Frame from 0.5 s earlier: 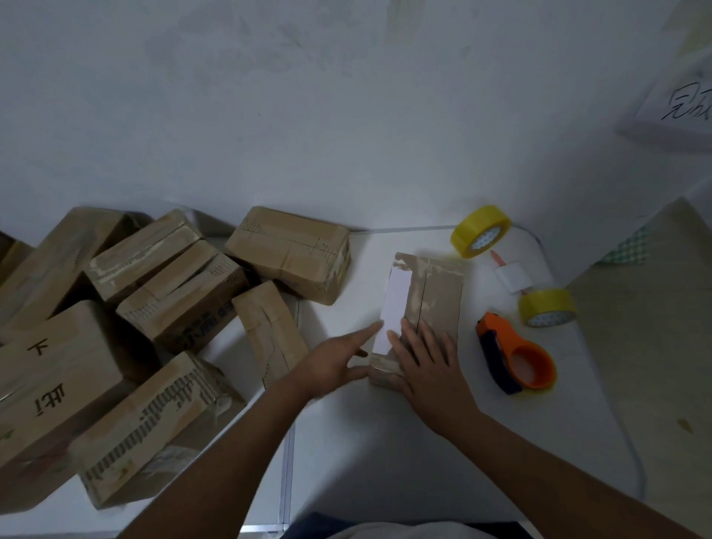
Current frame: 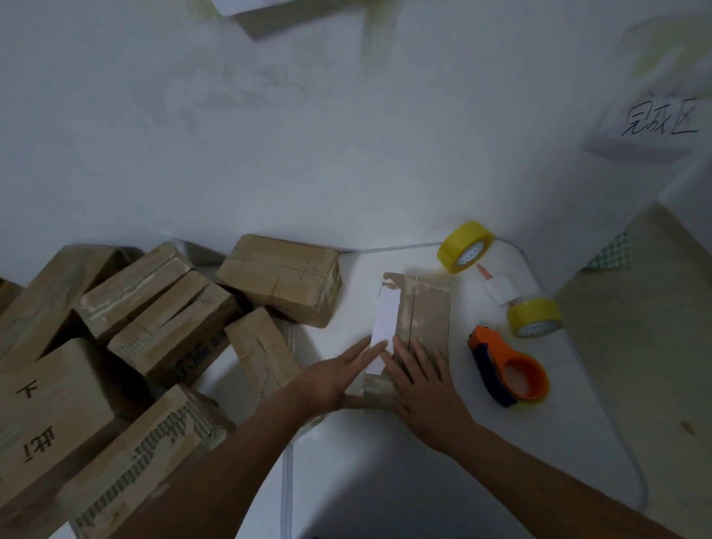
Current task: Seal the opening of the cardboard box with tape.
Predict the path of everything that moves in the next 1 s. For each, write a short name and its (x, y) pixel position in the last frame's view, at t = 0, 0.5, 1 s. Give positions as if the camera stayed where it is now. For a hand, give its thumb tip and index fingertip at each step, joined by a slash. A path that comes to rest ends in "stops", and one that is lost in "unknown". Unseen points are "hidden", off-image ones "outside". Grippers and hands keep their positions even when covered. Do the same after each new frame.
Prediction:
cardboard box with white label: (411, 333) (407, 338) (386, 314)
left hand: (373, 401)/(384, 337) (373, 358)/(380, 314) (344, 346)/(382, 309)
right hand: (390, 400)/(390, 357) (433, 360)/(436, 343) (463, 343)/(471, 324)

